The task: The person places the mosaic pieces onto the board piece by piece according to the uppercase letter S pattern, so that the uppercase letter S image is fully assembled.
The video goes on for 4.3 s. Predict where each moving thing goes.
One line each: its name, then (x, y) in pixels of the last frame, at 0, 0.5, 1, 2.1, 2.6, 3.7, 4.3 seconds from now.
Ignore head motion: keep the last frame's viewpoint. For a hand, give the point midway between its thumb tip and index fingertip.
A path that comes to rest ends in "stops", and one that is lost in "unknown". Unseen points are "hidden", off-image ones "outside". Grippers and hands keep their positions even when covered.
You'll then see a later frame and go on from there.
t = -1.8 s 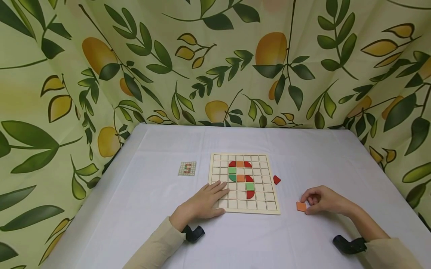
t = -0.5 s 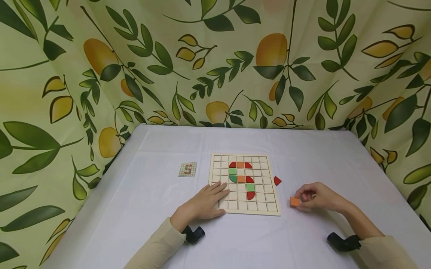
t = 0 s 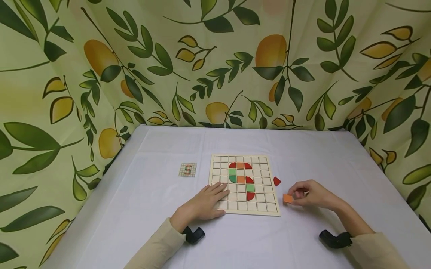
orange square mosaic tile: (288, 199) (279, 198) (271, 198) (255, 197) (250, 196) (242, 196) (242, 196)
right hand: (294, 203) (285, 201) (278, 202) (260, 200) (255, 199) (247, 199) (246, 199)

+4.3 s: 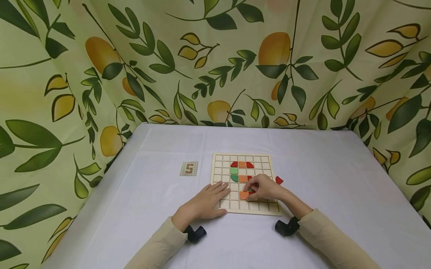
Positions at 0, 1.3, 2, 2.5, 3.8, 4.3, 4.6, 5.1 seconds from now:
right hand: (248, 198) (257, 195) (272, 191) (280, 186) (282, 184) (282, 184) (283, 183) (279, 184)

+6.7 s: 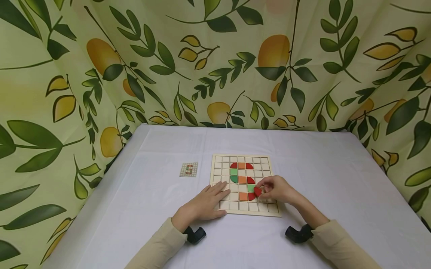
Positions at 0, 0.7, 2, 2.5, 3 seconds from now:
red quarter-circle mosaic tile: (257, 191) (249, 193) (237, 195) stops
right hand: (260, 195) (251, 197) (241, 200) stops

